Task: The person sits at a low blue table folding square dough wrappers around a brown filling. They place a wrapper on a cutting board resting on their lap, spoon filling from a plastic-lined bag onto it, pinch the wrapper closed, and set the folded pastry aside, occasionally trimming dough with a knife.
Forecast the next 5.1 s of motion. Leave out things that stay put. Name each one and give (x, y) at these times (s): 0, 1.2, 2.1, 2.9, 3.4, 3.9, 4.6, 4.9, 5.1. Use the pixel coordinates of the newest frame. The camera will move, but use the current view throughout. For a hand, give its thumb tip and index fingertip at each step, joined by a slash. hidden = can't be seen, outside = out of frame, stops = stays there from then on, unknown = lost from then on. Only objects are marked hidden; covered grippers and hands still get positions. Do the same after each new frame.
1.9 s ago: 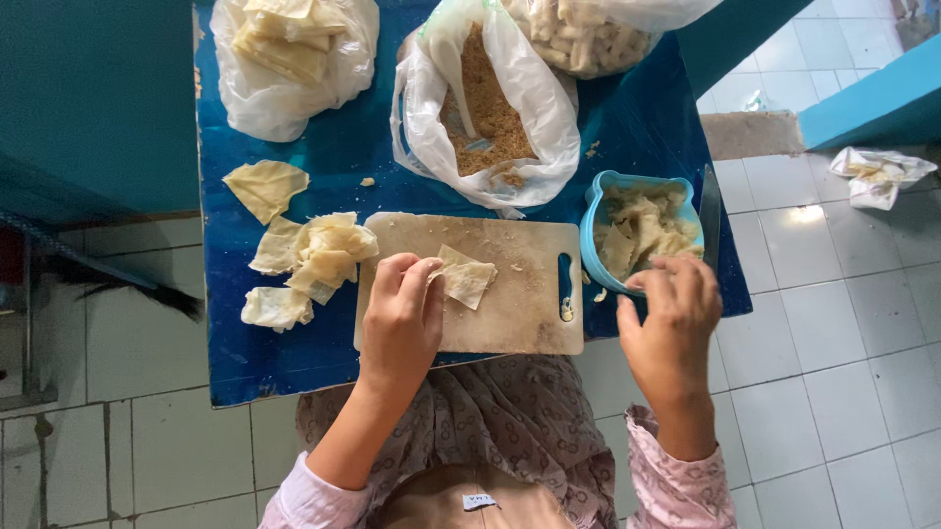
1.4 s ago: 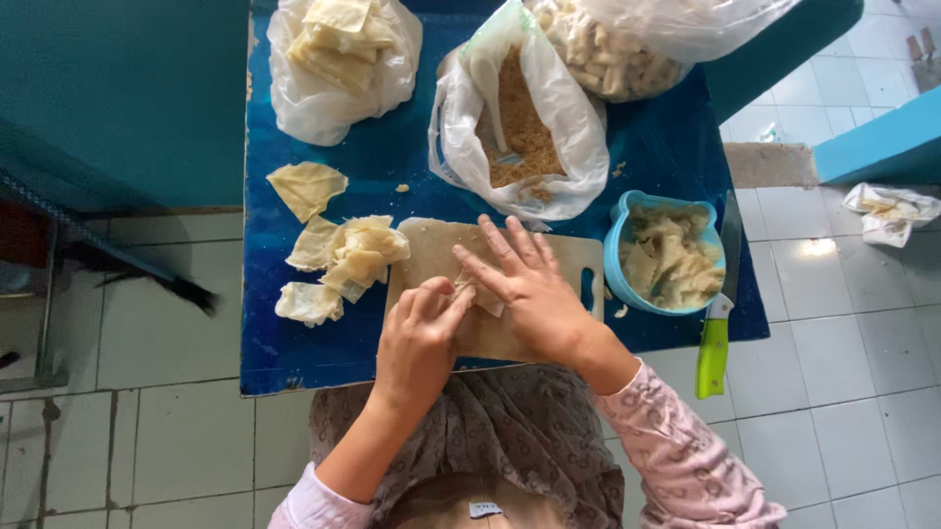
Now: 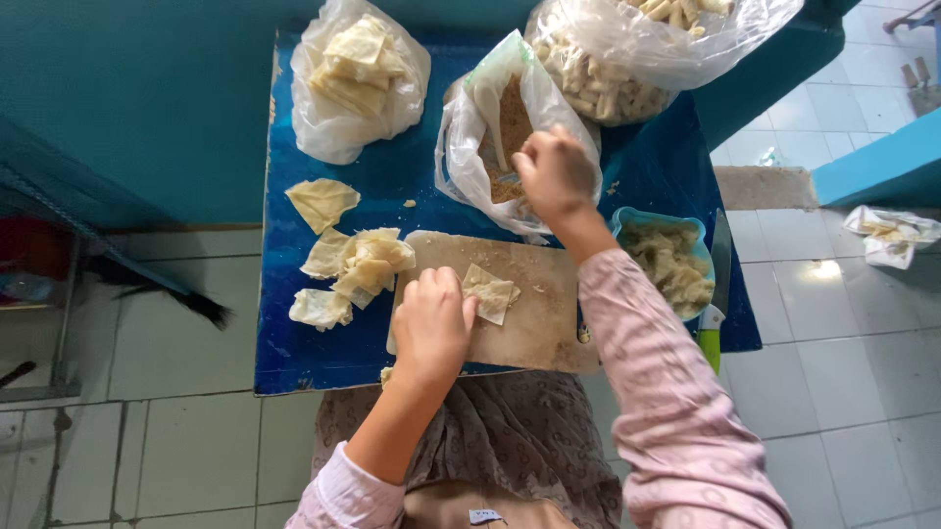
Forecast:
small cream plastic spoon: (496, 129) (533, 165) (508, 290) (540, 177) (524, 174) stops
left hand: (475, 300)/(451, 290) (466, 300)/(457, 284) (466, 300)/(457, 278) (470, 291)/(464, 268) (482, 302)/(476, 295) (483, 302)/(474, 295) (470, 326)/(475, 308) (478, 305)/(471, 301) (461, 321)/(473, 301)
right hand: (516, 158)/(526, 161) (569, 165)/(559, 164) (550, 299)/(539, 289) (578, 193)/(573, 180) (502, 300)/(513, 294) (499, 300)/(502, 286) (497, 300)/(505, 299) (498, 303)/(507, 301) (495, 302)/(498, 297)

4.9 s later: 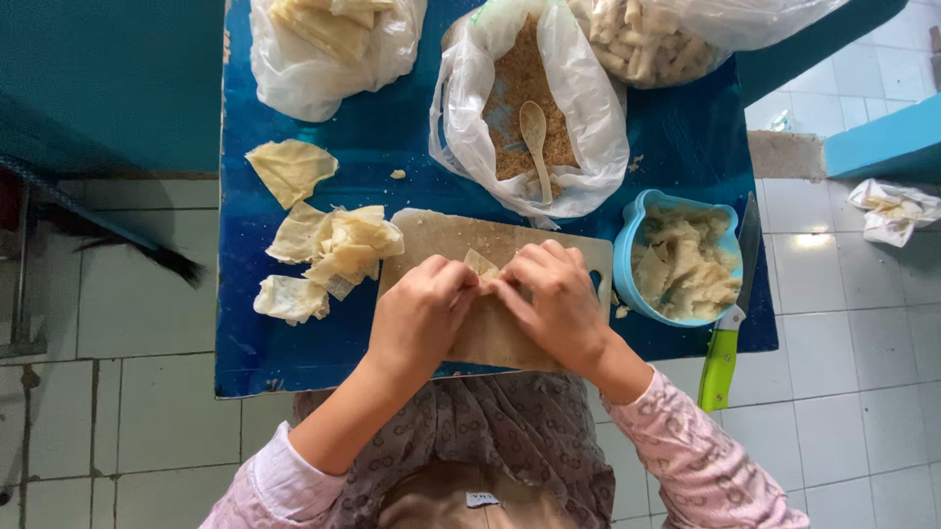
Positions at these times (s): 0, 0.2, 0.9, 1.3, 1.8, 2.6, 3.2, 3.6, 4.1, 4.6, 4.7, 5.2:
pale dough wrapper: (482, 272) (474, 272) (471, 286) (471, 283) (472, 279) (460, 251) hidden hidden hidden hidden hidden hidden
pale dough wrapper: hidden hidden hidden hidden hidden hidden hidden hidden (397, 190) (406, 205) (416, 211) (388, 246)
left hand: (473, 289)/(466, 284) (454, 307)/(468, 285) (454, 311)/(456, 296) (457, 289)/(446, 290) (445, 310)/(454, 282) (309, 274)/(275, 211) (312, 269)/(237, 227) (288, 272)/(259, 235) (296, 261)/(289, 239) (383, 233)/(386, 202) (381, 237)/(384, 203) (382, 252)/(381, 220)
right hand: (496, 287)/(507, 285) (492, 286)/(497, 281) (486, 303)/(490, 292) (487, 291)/(490, 287) (484, 301)/(479, 281) (469, 261)/(469, 246) (710, 19)/(713, 19) (599, 9)/(592, 7) (405, 161)/(402, 164) (440, 191)/(425, 180) (464, 194)/(447, 176) (420, 250)/(404, 224)

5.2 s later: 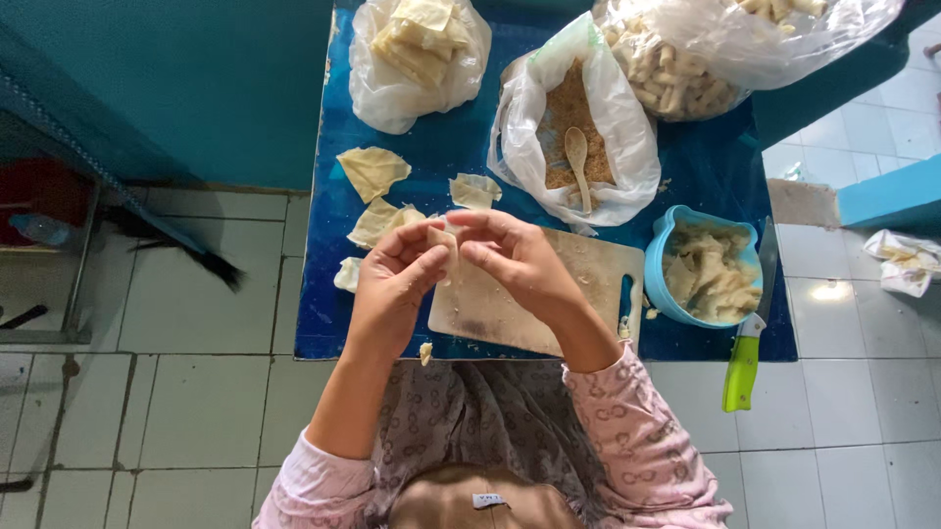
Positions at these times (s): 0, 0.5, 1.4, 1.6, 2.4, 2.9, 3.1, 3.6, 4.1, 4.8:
pale dough wrapper: (443, 244) (440, 231) (510, 269) (508, 278) (538, 282) stops
small pale dough piece: (473, 190) (469, 192) (507, 314) (507, 314) hidden hidden hidden hidden hidden hidden
torn dough scrap: hidden hidden hidden hidden (578, 319) (524, 308) (545, 291) hidden hidden hidden
left hand: (436, 250)/(436, 223) (435, 250)/(432, 239) (487, 264)/(514, 258) (494, 274)/(509, 256) (528, 270)/(529, 258) (510, 306)/(509, 301) (509, 284)/(508, 270) (503, 293)/(500, 284) (511, 292)/(506, 282) (513, 291)/(507, 287)
right hand: (470, 249)/(458, 226) (486, 211)/(485, 199) (535, 296)/(518, 284) (536, 283)/(529, 263) (583, 315)/(582, 303) (539, 304)/(536, 304) (540, 294)/(544, 300) (685, 335)/(688, 299) (694, 324)/(698, 301) (578, 286)/(544, 256)

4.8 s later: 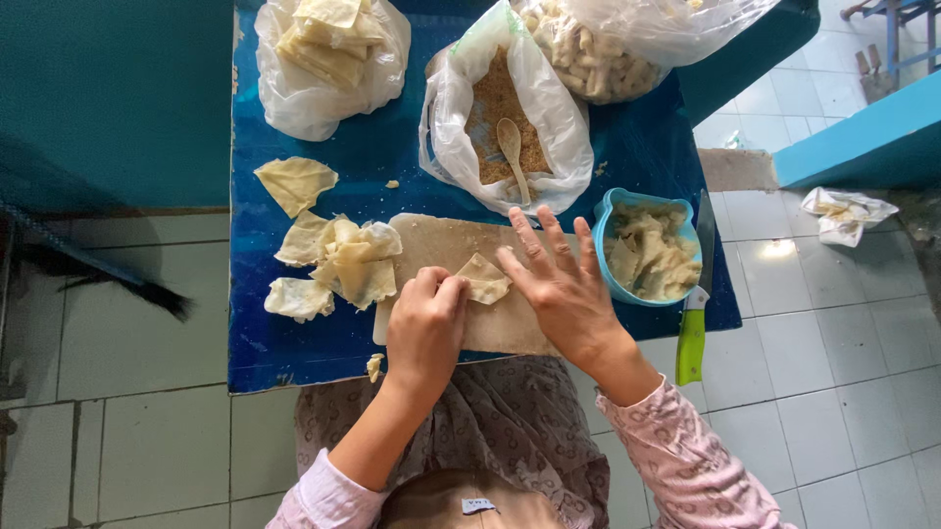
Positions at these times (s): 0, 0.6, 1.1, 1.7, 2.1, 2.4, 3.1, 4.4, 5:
small cream plastic spoon: (512, 153) (511, 148) (512, 158) (506, 155) (521, 213) (506, 281) (673, 227) (655, 243) (655, 243)
right hand: (532, 277)/(495, 251) (522, 192)/(532, 190) (533, 167)/(537, 164) (533, 157)/(530, 158) (565, 219)/(560, 216) (546, 297)/(542, 288) (630, 270)/(638, 271) (494, 282)/(496, 276) (489, 283)/(497, 281)

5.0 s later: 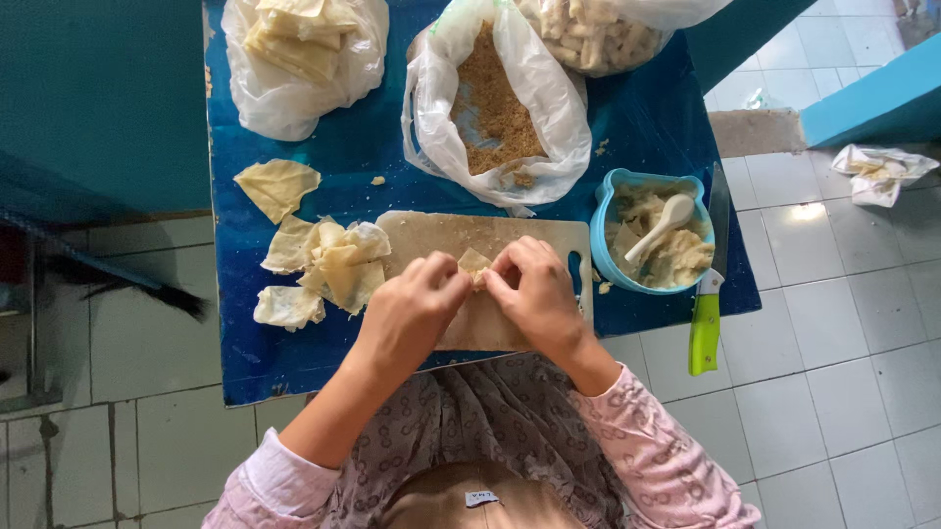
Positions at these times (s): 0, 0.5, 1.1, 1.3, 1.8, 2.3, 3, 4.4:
green-handled knife: (712, 275) (712, 275) (712, 275) (712, 275) (712, 275) (712, 275) (712, 275) (680, 297)
pale dough wrapper: (473, 266) (472, 266) (472, 265) (471, 263) (473, 264) (471, 246) (480, 239) (475, 254)
left hand: (459, 299)/(462, 286) (458, 297)/(462, 280) (445, 301)/(459, 274) (454, 279)/(454, 270) (450, 282)/(453, 273) (441, 275)/(451, 220) (396, 268)/(391, 227) (466, 264)/(463, 255)
right hand: (490, 275)/(499, 273) (486, 284)/(488, 276) (497, 294)/(484, 274) (487, 272)/(486, 267) (493, 280)/(489, 267) (506, 264)/(485, 210) (506, 252)/(492, 224) (666, 351)/(698, 300)

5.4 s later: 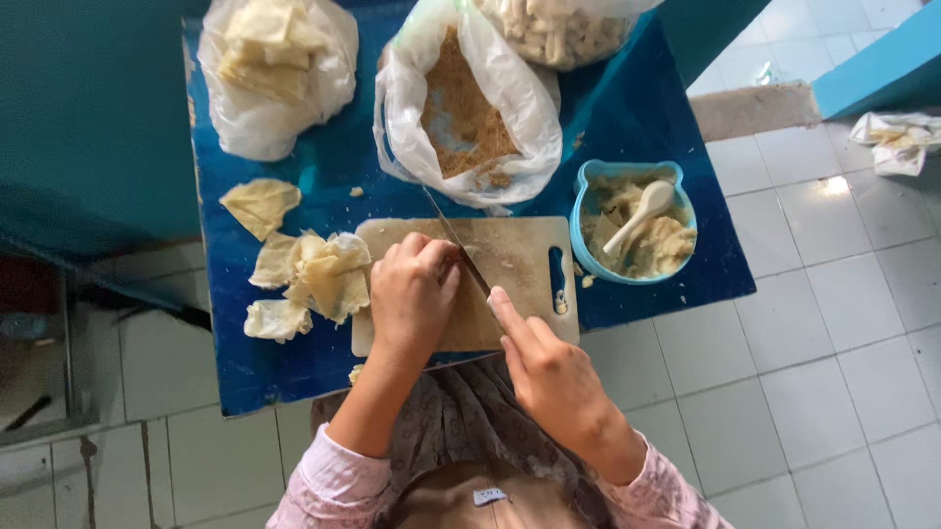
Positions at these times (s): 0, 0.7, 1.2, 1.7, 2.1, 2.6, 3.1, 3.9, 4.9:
green-handled knife: (485, 289) (493, 283) (439, 265) (439, 265) (466, 268) (727, 234) (687, 227) stops
pale dough wrapper: (459, 254) (434, 290) (443, 303) hidden hidden hidden hidden hidden hidden
pale dough wrapper: hidden hidden hidden hidden hidden hidden (291, 255) (317, 241) (349, 235)
left hand: (456, 264)/(454, 254) (434, 299)/(434, 290) (420, 292)/(430, 274) (260, 320)/(260, 300) (285, 293)/(270, 273) (284, 306)/(274, 301) (302, 295)/(298, 284) (312, 251)/(300, 248) (297, 238)/(304, 229)
right hand: (507, 350)/(498, 293) (507, 325)/(500, 273) (457, 300)/(440, 282) outside (527, 313)/(519, 252) (731, 275)/(751, 243) (447, 305)/(435, 292) (369, 197)/(370, 185) (405, 197)/(393, 203)

